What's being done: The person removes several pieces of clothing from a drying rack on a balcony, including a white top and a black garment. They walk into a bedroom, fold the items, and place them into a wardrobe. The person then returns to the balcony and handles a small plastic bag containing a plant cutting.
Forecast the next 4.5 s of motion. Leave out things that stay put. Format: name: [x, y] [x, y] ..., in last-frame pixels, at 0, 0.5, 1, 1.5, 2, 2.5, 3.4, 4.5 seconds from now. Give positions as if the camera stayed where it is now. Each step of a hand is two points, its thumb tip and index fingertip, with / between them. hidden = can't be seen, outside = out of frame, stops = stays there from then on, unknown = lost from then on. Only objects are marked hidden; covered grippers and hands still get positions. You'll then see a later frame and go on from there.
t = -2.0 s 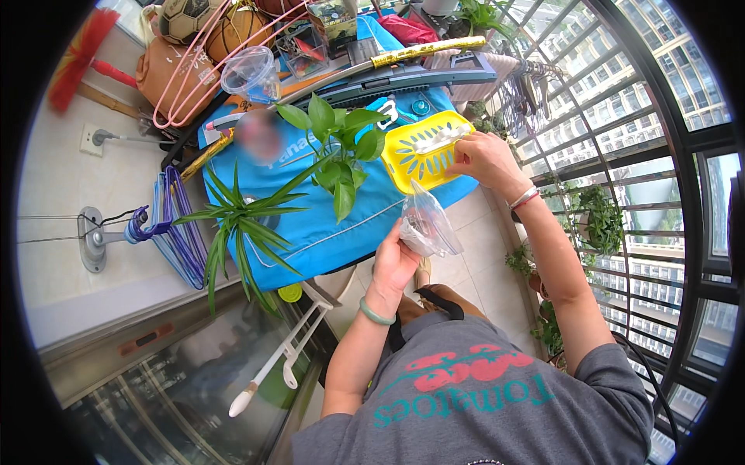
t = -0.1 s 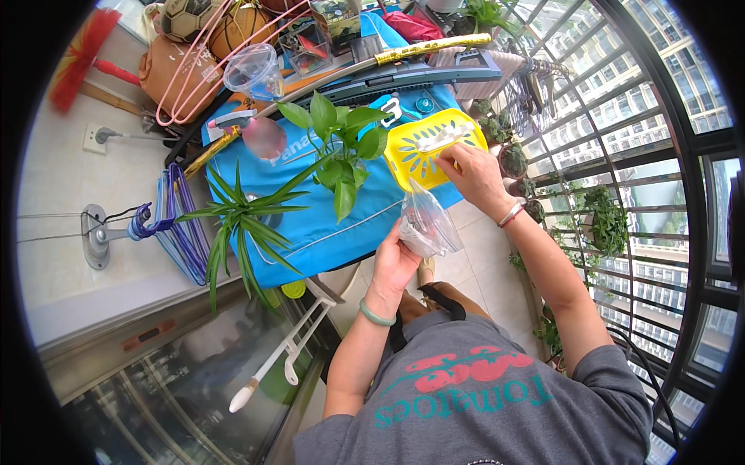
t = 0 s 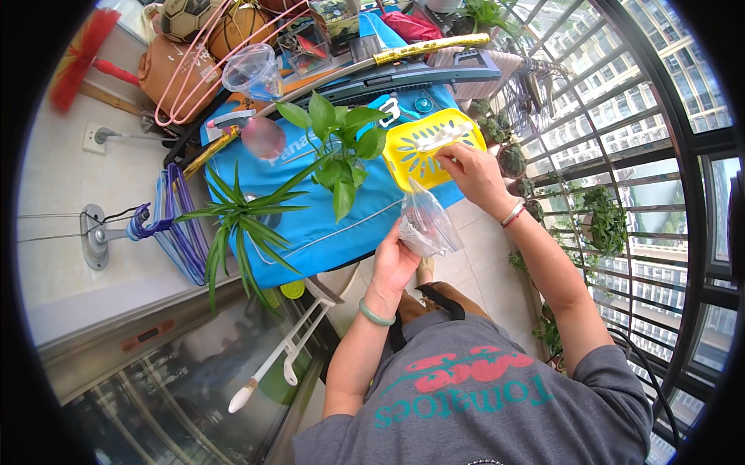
small clear plastic zip bag: [427, 224] [429, 224] [424, 224] [421, 224] [413, 229] [415, 234] [414, 235] [421, 229]
right hand: [440, 162]/[444, 158] [459, 167]/[466, 162] [440, 165]/[449, 161] [436, 214]/[435, 208] [422, 227]/[418, 219] [419, 229]/[420, 226] [418, 234]/[415, 231] [419, 224]/[415, 215]

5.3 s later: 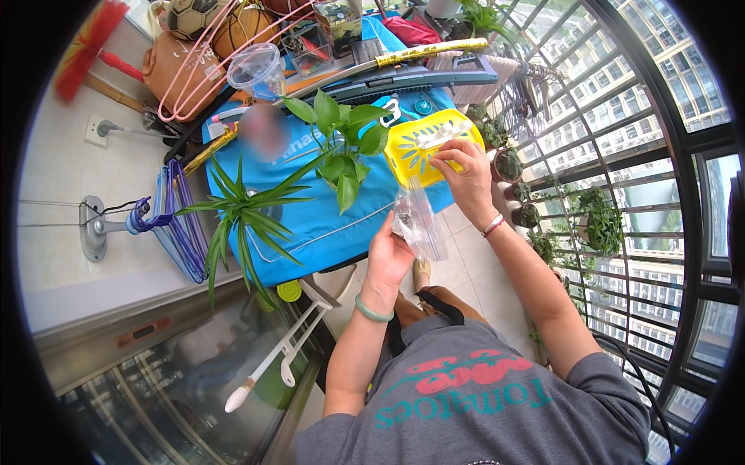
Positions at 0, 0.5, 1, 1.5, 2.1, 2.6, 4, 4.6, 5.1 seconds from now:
right hand: [436, 163]/[440, 159] [431, 164]/[436, 160] [431, 165]/[435, 159] [433, 166]/[434, 158] [436, 162]/[440, 158] [449, 170]/[459, 161] [459, 166]/[469, 160] [448, 169]/[462, 162] [435, 160]/[445, 158]

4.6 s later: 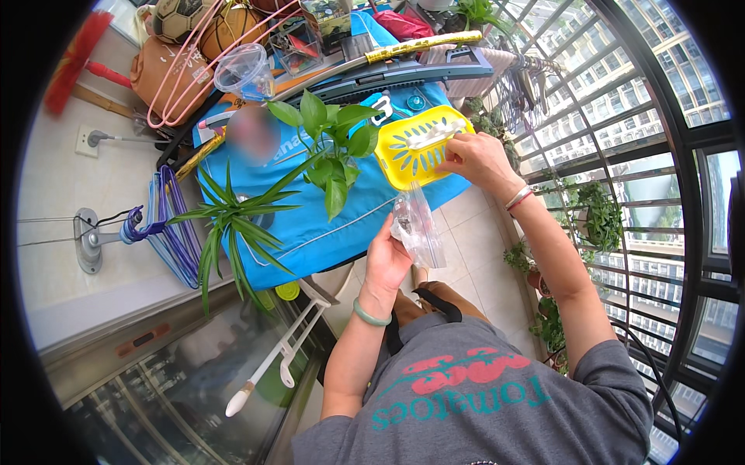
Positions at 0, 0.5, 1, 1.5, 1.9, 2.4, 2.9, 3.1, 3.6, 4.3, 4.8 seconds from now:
right hand: [442, 168]/[457, 160] [429, 159]/[439, 156] [436, 174]/[452, 167] [431, 168]/[447, 163] [430, 157]/[437, 156] [427, 160]/[432, 155] [432, 165]/[440, 161] [441, 171]/[454, 162] [433, 169]/[447, 162] [429, 159]/[434, 156] [418, 181]/[434, 173]

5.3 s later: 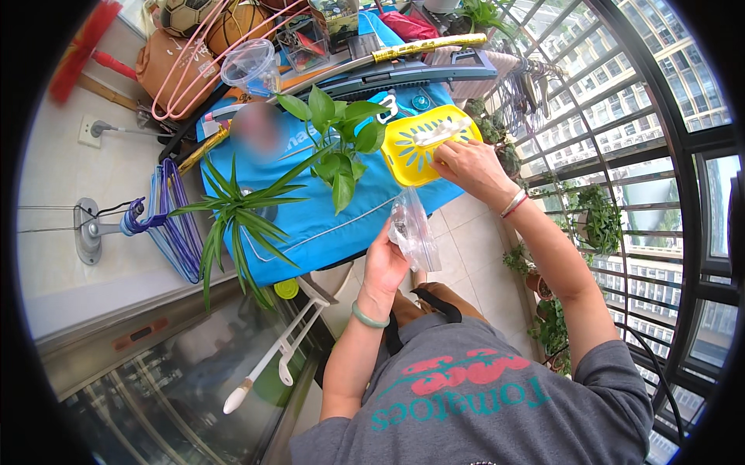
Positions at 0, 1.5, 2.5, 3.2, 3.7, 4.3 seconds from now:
small clear plastic zip bag: [413, 231] [415, 231] [416, 226] [407, 246] [436, 272] [460, 309]
left hand: [391, 221]/[406, 207] [393, 221]/[408, 206] [384, 214]/[401, 201] [375, 241]/[376, 211] [430, 270]/[426, 267] [433, 323]/[436, 314]
right hand: [434, 166]/[445, 160] [458, 155]/[464, 151] [422, 227]/[443, 225] [422, 240]/[432, 236] [457, 277]/[460, 265] [490, 302]/[485, 292]

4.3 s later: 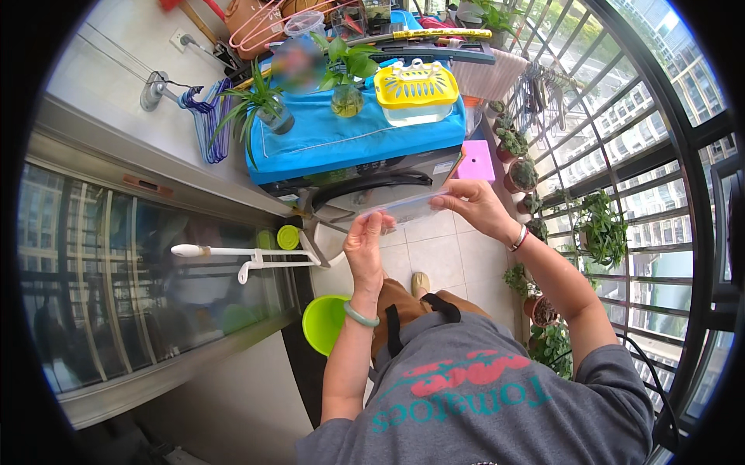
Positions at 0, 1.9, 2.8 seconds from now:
small clear plastic zip bag: [405, 209] [384, 364] [387, 348]
left hand: [376, 216]/[384, 213] [355, 368]/[350, 352] [375, 361]/[341, 331]
right hand: [434, 204]/[435, 202] [404, 353]/[396, 338] [414, 332]/[420, 329]

